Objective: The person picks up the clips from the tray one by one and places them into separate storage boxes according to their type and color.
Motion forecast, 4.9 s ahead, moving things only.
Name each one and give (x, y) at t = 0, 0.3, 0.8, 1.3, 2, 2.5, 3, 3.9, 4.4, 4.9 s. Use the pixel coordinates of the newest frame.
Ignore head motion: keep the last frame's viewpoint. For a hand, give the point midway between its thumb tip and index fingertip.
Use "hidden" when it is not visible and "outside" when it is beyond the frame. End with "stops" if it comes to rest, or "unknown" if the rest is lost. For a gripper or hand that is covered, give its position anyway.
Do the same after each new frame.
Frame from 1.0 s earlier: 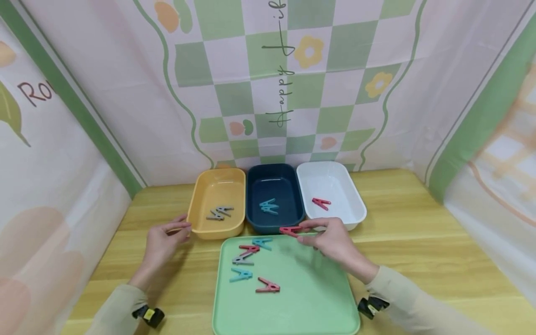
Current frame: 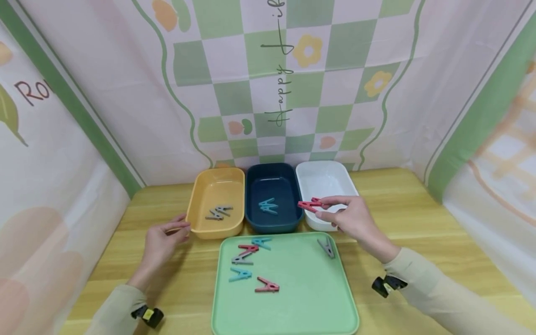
red clothespin: (308, 206) (317, 199) (322, 191) (320, 188) (317, 194) (317, 198) (317, 206) (315, 215) stops
right hand: (329, 208) (336, 201) (343, 194) (339, 192) (336, 196) (336, 199) (333, 199) (335, 198) (328, 206) (326, 218)

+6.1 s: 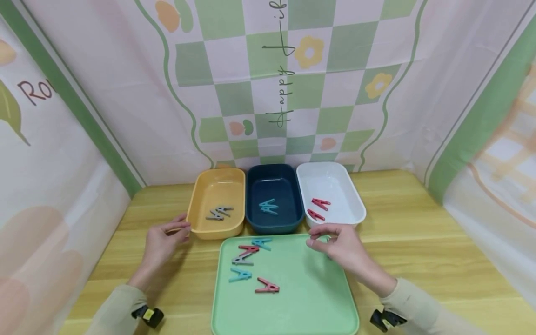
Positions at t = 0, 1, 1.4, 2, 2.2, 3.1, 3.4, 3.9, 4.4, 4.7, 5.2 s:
red clothespin: (267, 287) (267, 287) (267, 287) (267, 287) (267, 287) (267, 287) (267, 287) (267, 289) (270, 279) (271, 269) (276, 251)
right hand: (319, 238) (306, 251) (300, 256) (291, 268) (289, 273) (286, 288) (285, 291) (286, 291) (288, 282) (291, 271) (296, 254)

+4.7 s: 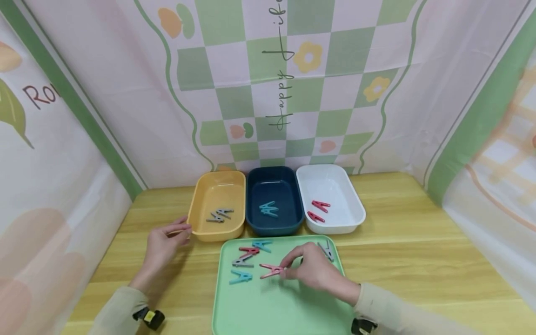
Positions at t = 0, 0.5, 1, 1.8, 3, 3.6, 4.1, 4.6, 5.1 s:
red clothespin: (271, 270) (276, 252) (286, 231) (303, 207) (313, 184) (314, 185) (313, 190) (316, 192) (316, 192)
right hand: (291, 272) (296, 255) (305, 236) (323, 211) (331, 188) (333, 188) (331, 192) (330, 190) (324, 193)

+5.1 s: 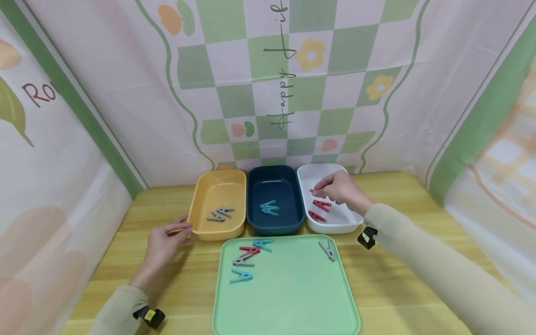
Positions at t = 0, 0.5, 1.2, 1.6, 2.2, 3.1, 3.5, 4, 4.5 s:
right hand: (325, 193) (321, 207) (329, 230) (333, 238) (340, 245) (338, 250) (335, 252) stops

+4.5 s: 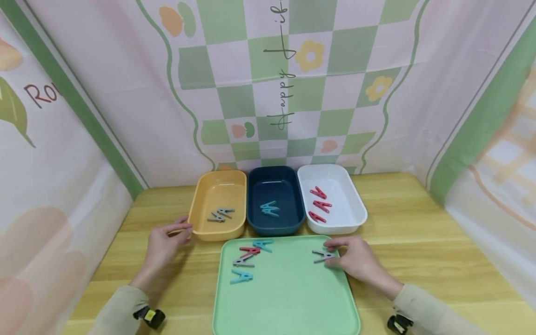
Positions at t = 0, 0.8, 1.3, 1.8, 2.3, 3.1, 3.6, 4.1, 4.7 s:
gray clothespin: (323, 256) (320, 255) (316, 251) (305, 246) (290, 232) (261, 209) (243, 198) (232, 193) (223, 199)
right hand: (335, 254) (332, 256) (331, 252) (319, 247) (303, 233) (274, 210) (255, 199) (245, 193) (236, 199)

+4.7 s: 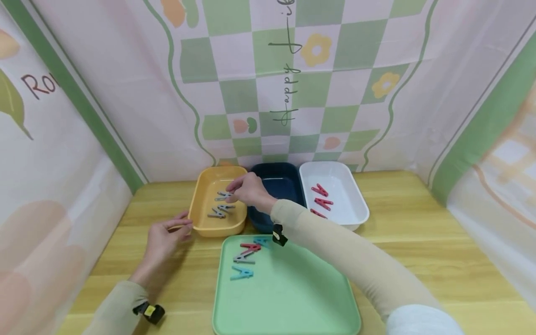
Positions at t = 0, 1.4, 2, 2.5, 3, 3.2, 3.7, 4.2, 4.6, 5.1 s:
gray clothespin: (224, 196) (232, 217) stops
right hand: (238, 196) (242, 200) (265, 227) (282, 244) (292, 248) (293, 247) (291, 246) (288, 245) stops

